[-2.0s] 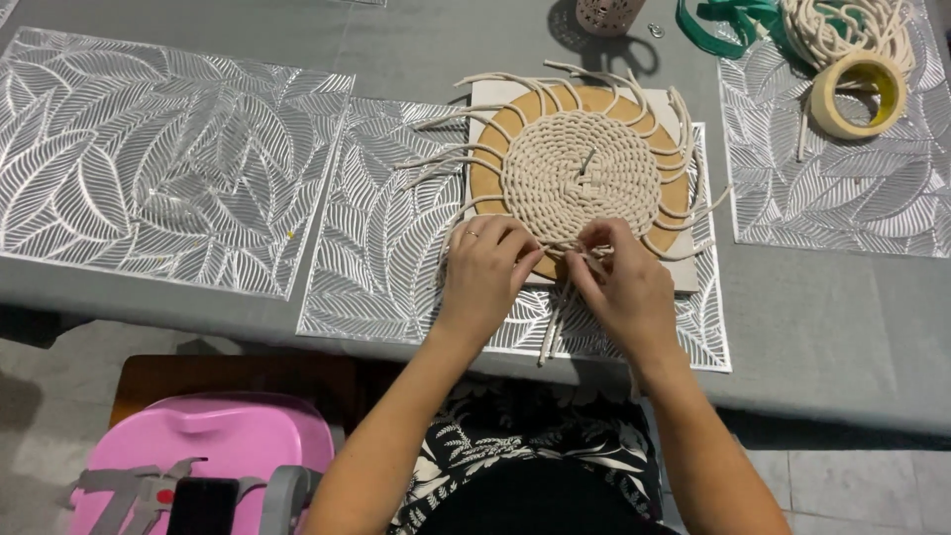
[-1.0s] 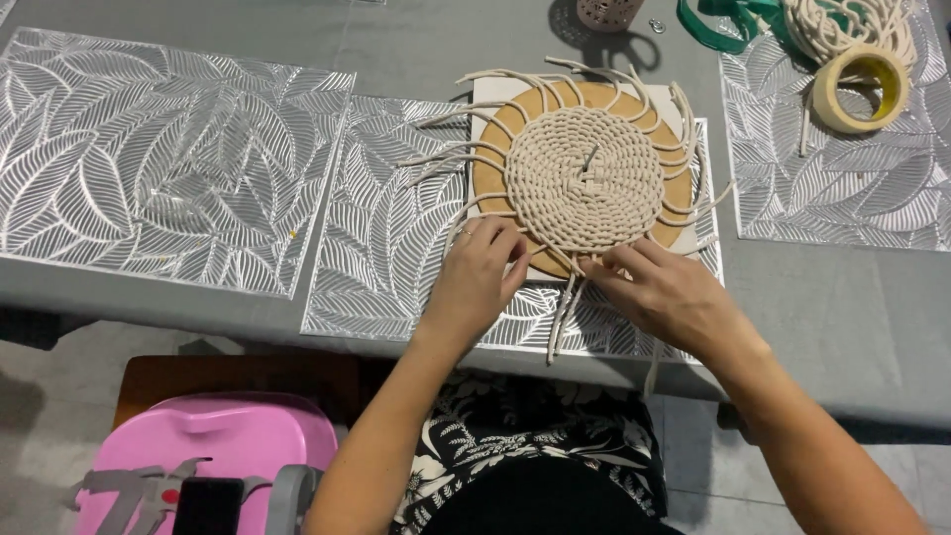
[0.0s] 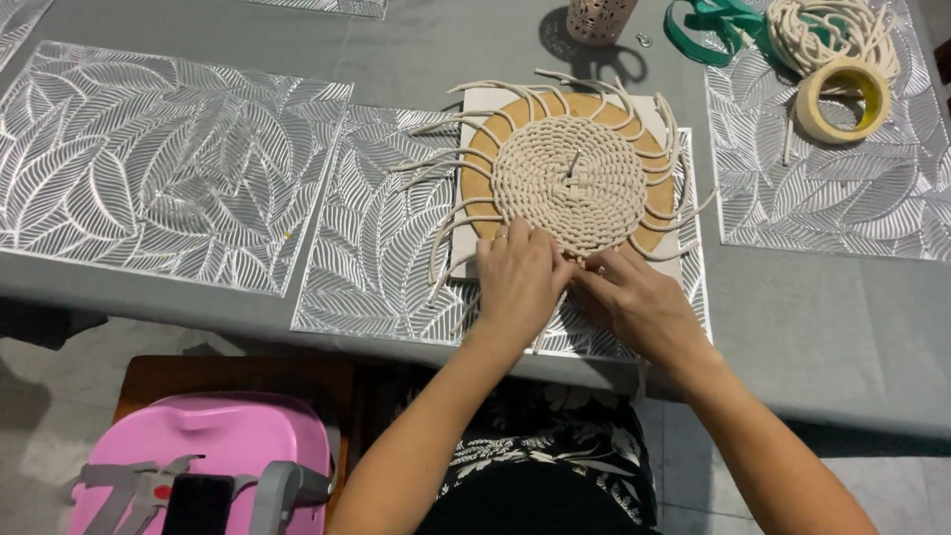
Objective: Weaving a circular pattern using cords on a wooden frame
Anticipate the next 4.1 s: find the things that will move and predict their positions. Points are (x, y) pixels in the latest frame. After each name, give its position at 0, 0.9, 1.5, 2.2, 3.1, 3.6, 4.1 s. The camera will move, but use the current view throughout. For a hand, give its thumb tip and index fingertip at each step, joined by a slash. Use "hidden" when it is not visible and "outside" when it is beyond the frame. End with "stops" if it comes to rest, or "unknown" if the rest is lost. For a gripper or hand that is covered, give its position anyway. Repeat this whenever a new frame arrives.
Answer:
left hand: (557, 258)/(545, 264) (553, 281)/(525, 264) (540, 264)/(526, 267) (592, 263)/(581, 259) (555, 320)/(570, 313) (554, 359)/(573, 324) (592, 313)/(587, 242)
right hand: (579, 289)/(578, 278) (568, 267)/(583, 269) (583, 270)/(582, 277) (604, 294)/(593, 281) (593, 265)/(605, 258) (585, 263)/(593, 254) (589, 265)/(592, 267)

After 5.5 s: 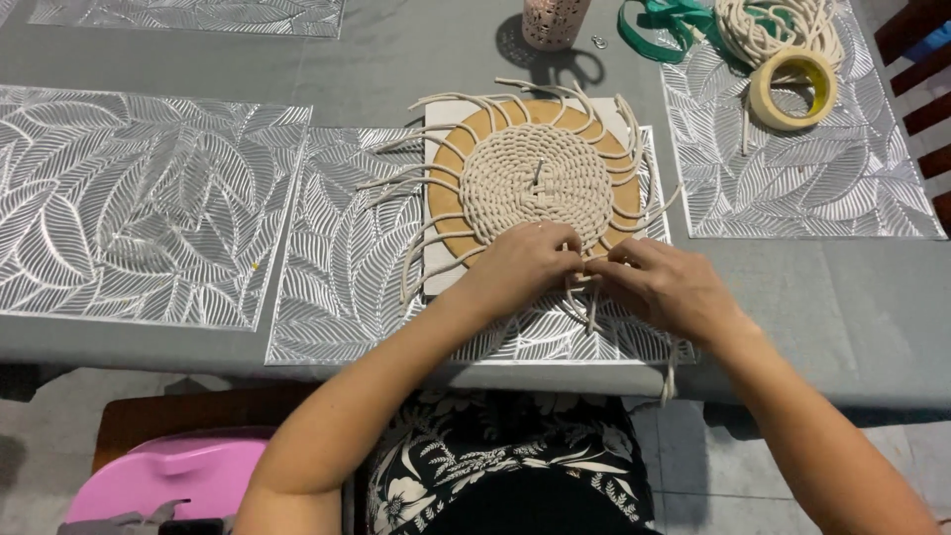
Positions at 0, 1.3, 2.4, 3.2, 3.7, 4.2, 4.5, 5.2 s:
round woven cream cord mat with loose ends: (536, 187) (535, 194) (539, 198) (541, 206) (540, 203) (537, 193) stops
left hand: (577, 275)/(574, 269) (553, 333)/(581, 303) (540, 243)/(534, 175) (515, 227)/(505, 175) (526, 192)/(520, 186) (549, 285)/(541, 265) (550, 291)/(544, 271) (562, 245)/(541, 185)
right hand: (601, 285)/(599, 274) (603, 260)/(600, 243) (549, 243)/(538, 181) (575, 119)/(562, 110) (562, 121)/(553, 116) (552, 118)/(555, 109) (551, 109)/(553, 105) (550, 107)/(550, 103)

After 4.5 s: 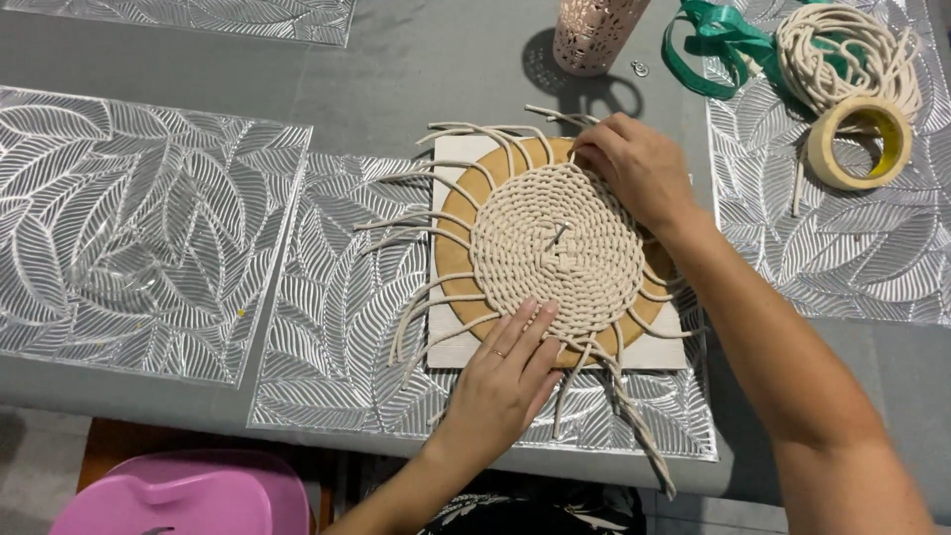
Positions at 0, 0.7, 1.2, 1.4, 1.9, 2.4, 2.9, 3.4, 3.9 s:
left hand: (563, 372)/(558, 350) (580, 322)/(561, 249) (586, 310)/(575, 239) (584, 310)/(574, 239) (578, 324)/(573, 246) (546, 380)/(526, 355) (558, 388)/(546, 386) (534, 373)/(517, 352) (554, 384)/(534, 383)
right hand: (579, 150)/(582, 145) (578, 147)/(579, 142) (565, 143)/(568, 136) (566, 142)/(571, 134) (567, 143)/(568, 136) stops

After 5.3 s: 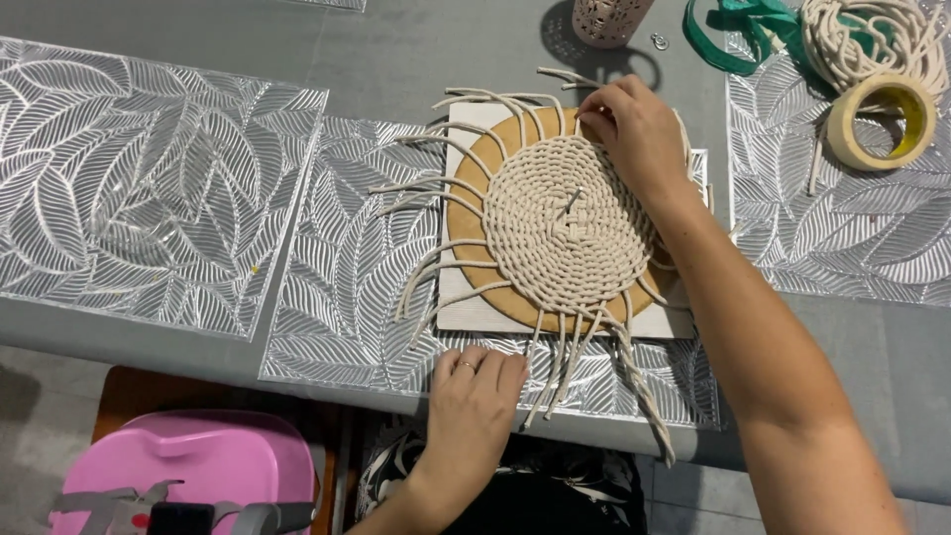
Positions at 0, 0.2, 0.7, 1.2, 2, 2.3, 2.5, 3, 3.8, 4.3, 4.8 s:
left hand: (521, 365)/(520, 369) (512, 368)/(517, 374) (517, 383)/(515, 375) (490, 403)/(472, 410) (558, 380)/(542, 373) (573, 366)/(537, 367) (554, 362)/(539, 362) (559, 368)/(538, 383) (556, 374)/(539, 389) (545, 383)/(532, 402) (529, 397)/(503, 417)
right hand: (585, 113)/(587, 109) (585, 111)/(588, 108) (579, 116)/(579, 109) (586, 111)/(582, 101) (618, 141)/(616, 132) (612, 137)/(612, 127) (609, 128)/(615, 122) (608, 119)/(616, 119) (602, 112)/(611, 113) (598, 111)/(611, 111) (617, 107)/(616, 96)

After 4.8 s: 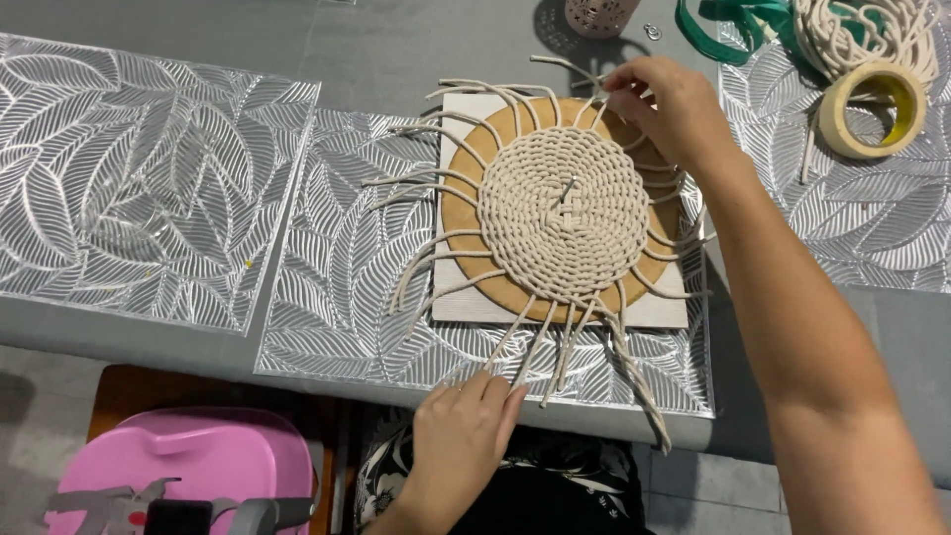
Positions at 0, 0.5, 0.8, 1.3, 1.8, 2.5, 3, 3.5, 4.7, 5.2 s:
left hand: (527, 388)/(501, 408) (540, 378)/(518, 376) (576, 351)/(556, 352) (578, 335)/(554, 345) (573, 345)/(556, 358) (572, 354)/(555, 366) (570, 359)/(556, 366) (566, 359)/(548, 374) (556, 373)/(542, 385) (546, 406)/(516, 418)
right hand: (614, 99)/(612, 87) (633, 101)/(617, 79) (649, 101)/(634, 78) (642, 142)/(640, 138) (634, 121)/(632, 113) (624, 112)/(624, 105) (623, 111)/(624, 99) (621, 112)/(622, 100) (619, 110)/(624, 99) (666, 109)/(658, 99)

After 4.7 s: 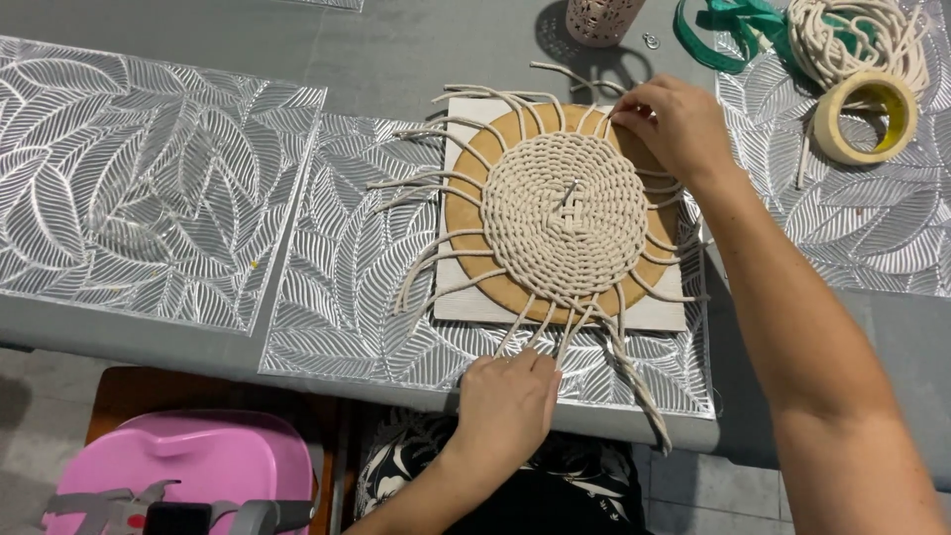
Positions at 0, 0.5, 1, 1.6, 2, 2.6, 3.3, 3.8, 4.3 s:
left hand: (557, 373)/(544, 386) (547, 406)/(518, 418) (452, 182)/(452, 170) (475, 189)/(475, 182) (486, 174)/(484, 167) (584, 252)/(620, 176) (586, 253)/(619, 175) (548, 221)/(563, 140) (539, 342)/(531, 329)
right hand: (618, 115)/(622, 104) (664, 114)/(655, 104) (655, 169)/(651, 165) (661, 167)/(670, 163) (650, 171)/(652, 162) (645, 167)/(648, 161) (657, 162)/(663, 160) (653, 161)/(657, 155) (645, 157)/(643, 149)

